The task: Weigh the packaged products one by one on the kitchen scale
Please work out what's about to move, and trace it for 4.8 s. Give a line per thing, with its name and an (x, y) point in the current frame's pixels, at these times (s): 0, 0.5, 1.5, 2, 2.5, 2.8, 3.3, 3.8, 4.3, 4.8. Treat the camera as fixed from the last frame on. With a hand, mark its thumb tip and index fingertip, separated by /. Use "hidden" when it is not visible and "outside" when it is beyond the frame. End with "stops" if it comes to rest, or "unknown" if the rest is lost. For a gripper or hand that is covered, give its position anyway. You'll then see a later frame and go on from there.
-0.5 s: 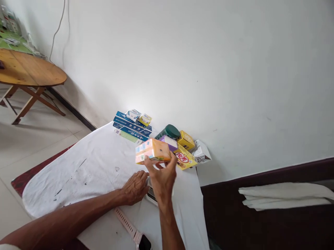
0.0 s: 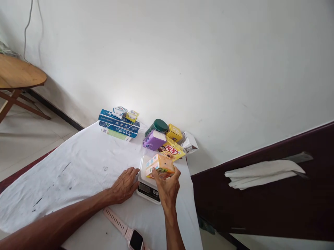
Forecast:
orange soap pack: (159, 166) (164, 167) (191, 161) (189, 160) stops
white and blue soap box: (120, 112) (120, 112) (120, 112) (120, 112) (120, 112) (120, 112) (118, 111) (117, 110) (127, 110) (148, 175)
left hand: (137, 182)/(142, 174) (139, 181)/(143, 172) (139, 184)/(143, 170) (138, 186)/(142, 170) (137, 176)/(135, 162) (133, 159)/(135, 152) (135, 176)/(133, 170) (134, 172)/(131, 170) (130, 166)/(131, 164) (112, 139)/(97, 117)
right hand: (154, 167)/(171, 165) (158, 168)/(174, 169) (182, 160)/(195, 163) (169, 169)/(168, 169) (161, 160)/(171, 155) (136, 124)/(144, 117) (110, 104)/(123, 105) (113, 114)/(123, 105) (127, 117)/(132, 107) (152, 182)/(155, 167)

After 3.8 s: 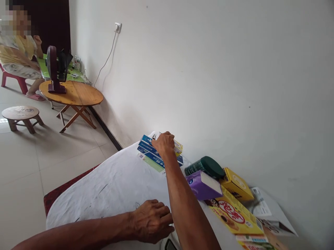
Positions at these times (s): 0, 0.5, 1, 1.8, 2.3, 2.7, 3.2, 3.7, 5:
white and blue soap box: (158, 137) (173, 142) (190, 242) (224, 164) (213, 155) (218, 164) stops
yellow and white soap box: (178, 147) (178, 147) (178, 147) (178, 147) (178, 147) (190, 155) (211, 169) (189, 237) (242, 178)
left hand: (173, 231)/(169, 225) (170, 221)/(171, 216) (166, 191)/(154, 159) (174, 227)/(182, 220) (170, 233)/(177, 224) (169, 230)/(174, 221) (167, 222)/(173, 218) (167, 219)/(173, 215) (165, 221)/(172, 217)
right hand: (155, 141)/(166, 133) (174, 152)/(182, 142) outside/(206, 237) (227, 170)/(234, 168) (207, 150)/(222, 150) (169, 136)/(173, 134) (210, 178)/(222, 167) outside/(203, 232) (245, 176)/(266, 181)

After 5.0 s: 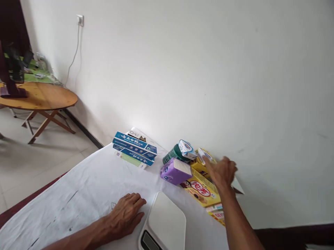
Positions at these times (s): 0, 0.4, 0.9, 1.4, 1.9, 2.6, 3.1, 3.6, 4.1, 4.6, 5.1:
blue toothpaste box: (135, 144) (135, 144) (133, 143) (167, 210) (169, 230) outside outside stops
blue toothpaste box: (133, 154) (133, 154) (133, 154) (133, 154) (133, 154) (133, 154) (133, 154) (127, 149) (169, 188) outside outside
left hand: (140, 213)/(146, 208) (140, 215)/(146, 207) (142, 217)/(143, 210) (134, 197)/(142, 197) (139, 200)/(143, 198) (137, 201)/(142, 199) (136, 203)/(144, 200) (138, 204)/(144, 199) stops
right hand: (206, 155)/(221, 156) (137, 151)/(140, 139) (139, 152)/(140, 143) (174, 228)/(178, 212) (170, 245)/(171, 220) outside (139, 162)/(141, 152) (133, 156)/(135, 149) (173, 198)/(181, 188) outside outside

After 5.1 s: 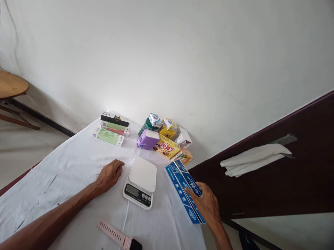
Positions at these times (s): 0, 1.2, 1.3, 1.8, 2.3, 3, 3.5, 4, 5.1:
blue toothpaste box: (184, 192) (181, 183) (184, 189) (183, 193) stops
light green and white box: (108, 136) (108, 136) (108, 136) (108, 136) (108, 137) (129, 149) (146, 177) (173, 175) (192, 176)
right hand: (187, 186)/(194, 184) (180, 182)/(185, 172) (189, 184)/(193, 176) (186, 179)/(196, 173) (116, 141)/(117, 133) (132, 156)/(137, 147) (145, 188)/(154, 172) (172, 183)/(180, 174) (188, 184)/(195, 183)

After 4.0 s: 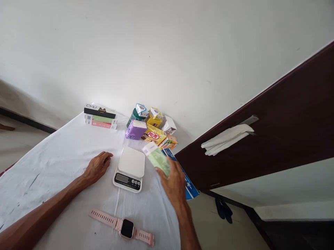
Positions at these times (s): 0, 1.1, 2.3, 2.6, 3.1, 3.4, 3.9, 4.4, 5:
light green and white box: (158, 158) (175, 158) (178, 164) stops
black and white R&O box: (100, 111) (100, 111) (98, 113) (107, 115) (130, 161) (131, 161) (157, 178) hidden hidden
right hand: (158, 166)/(164, 157) (173, 165)/(179, 163) (99, 116)/(100, 114) (108, 122)/(112, 118) (132, 169)/(134, 163) (137, 172)/(139, 163) (158, 186)/(163, 183) (119, 146)/(119, 138) (102, 124)/(104, 117)

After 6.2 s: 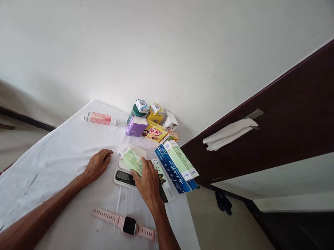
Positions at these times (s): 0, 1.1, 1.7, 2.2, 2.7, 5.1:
light green and white box: (133, 160) (163, 171) (147, 156) stops
pink and white box: (101, 119) (101, 119) (101, 119) (99, 121) (118, 134) (171, 168)
right hand: (134, 169)/(138, 157) (162, 182)/(172, 173) (144, 157)/(150, 148) (100, 125)/(102, 119) (119, 140)/(124, 135) (170, 195)/(174, 177)

